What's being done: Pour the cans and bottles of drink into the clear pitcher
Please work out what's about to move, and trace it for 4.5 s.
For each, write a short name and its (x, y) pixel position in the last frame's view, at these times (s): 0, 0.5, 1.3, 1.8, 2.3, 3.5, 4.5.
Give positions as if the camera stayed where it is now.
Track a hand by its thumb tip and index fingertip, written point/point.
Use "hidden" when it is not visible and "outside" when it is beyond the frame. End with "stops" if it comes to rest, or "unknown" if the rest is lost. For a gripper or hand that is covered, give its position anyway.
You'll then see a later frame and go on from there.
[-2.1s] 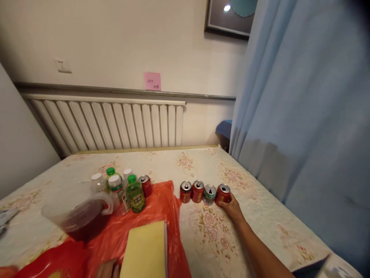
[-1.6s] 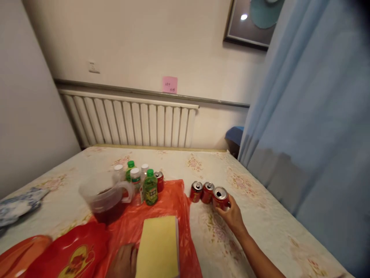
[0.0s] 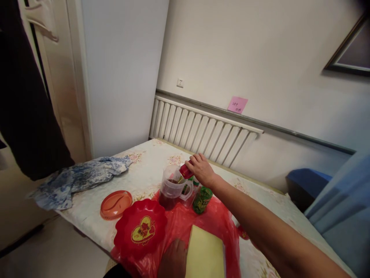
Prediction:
red drink can: (186, 170) (186, 170) (203, 170) (221, 198) hidden (212, 207) (212, 207)
green drink can: (281, 248) (281, 248) (281, 248) (281, 248) (281, 248) hidden (194, 173)
right hand: (191, 167)/(188, 164) (190, 167)/(186, 164) (204, 178)/(204, 164) (220, 203)/(222, 195) unknown

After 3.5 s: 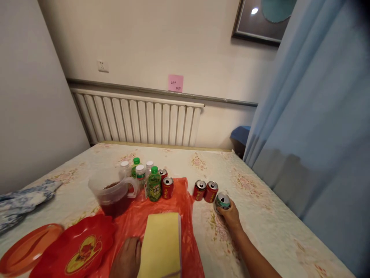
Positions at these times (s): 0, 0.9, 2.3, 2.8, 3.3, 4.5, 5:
green drink can: hidden (120, 173) (109, 176) (108, 177) (107, 179) (177, 172) (174, 181)
left hand: (140, 242)/(141, 242) (136, 248)/(142, 248) (135, 249)/(142, 250) (136, 249)/(142, 251) (146, 248)/(145, 240) unknown

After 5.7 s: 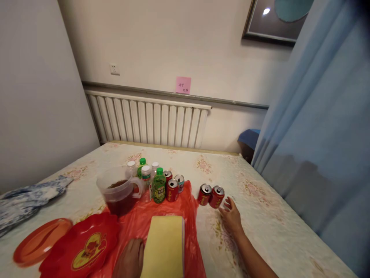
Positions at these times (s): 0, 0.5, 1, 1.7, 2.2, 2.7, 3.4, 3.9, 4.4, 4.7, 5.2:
red drink can: (216, 197) (217, 198) (210, 204) (134, 173) (122, 175) (120, 174) (120, 174) (124, 175) (161, 164) (186, 183) (186, 193)
left hand: (143, 244)/(145, 247) (143, 244)/(145, 248) (142, 245)/(144, 252) (138, 251)/(144, 253) (139, 253)/(145, 253) (138, 252)/(144, 252) (139, 254)/(145, 253) (138, 253)/(144, 252) (139, 250)/(145, 253) stops
right hand: (221, 206)/(226, 197) (214, 203)/(217, 196) (207, 212)/(212, 199) (144, 176)/(137, 164) (128, 171)/(123, 167) (123, 170)/(121, 167) (124, 171)/(120, 168) (134, 174)/(126, 167) (158, 172)/(161, 158) (182, 191)/(187, 180) (183, 199)/(188, 188)

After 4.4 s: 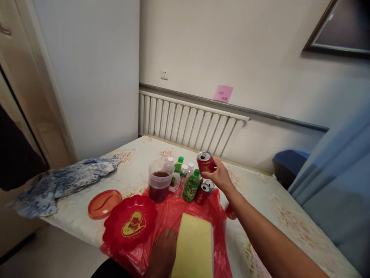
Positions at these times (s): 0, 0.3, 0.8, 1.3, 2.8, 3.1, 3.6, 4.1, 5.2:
red drink can: (205, 164) (221, 189) (217, 198) (214, 200) stops
red drink can with black top band: (231, 212) (231, 212) (231, 212) (231, 212) (237, 210) (234, 198) (189, 167) (172, 165) (169, 166)
right hand: (204, 171)/(206, 159) (218, 195)/(223, 186) (215, 203)/(220, 194) (212, 205)/(217, 195) (235, 214)/(239, 206) (232, 204)/(236, 191) (193, 174)/(191, 159) (177, 162)/(171, 157) (174, 163)/(170, 159)

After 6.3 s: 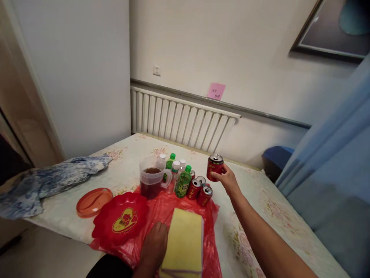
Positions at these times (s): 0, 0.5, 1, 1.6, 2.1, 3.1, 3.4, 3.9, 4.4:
red drink can with black top band: (215, 168) (224, 201) (212, 209) stops
left hand: (165, 230)/(167, 235) (165, 229)/(167, 234) (166, 228)/(166, 234) (167, 228)/(167, 234) (189, 231)/(188, 239) (188, 223)/(189, 241) (189, 224)/(190, 242) (186, 222)/(189, 240) (186, 222)/(189, 238)
right hand: (212, 172)/(215, 166) (221, 206)/(223, 200) (209, 215)/(214, 203) (224, 244)/(224, 234) (223, 254)/(226, 268) (219, 229)/(216, 255) (219, 228)/(215, 254) unknown

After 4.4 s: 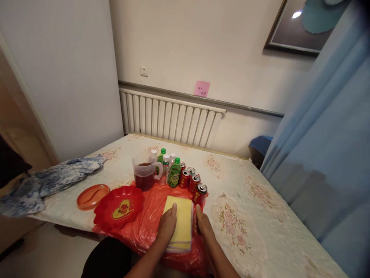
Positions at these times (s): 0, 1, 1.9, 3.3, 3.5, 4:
red drink can with black top band: (199, 194) (199, 193) (178, 194) (165, 195) stops
left hand: (174, 204)/(178, 217) (176, 205)/(173, 209) (167, 206)/(173, 191) (164, 204)/(165, 186) stops
right hand: (198, 204)/(195, 222) (197, 193)/(209, 186) (176, 195)/(182, 180) (162, 203)/(169, 184) stops

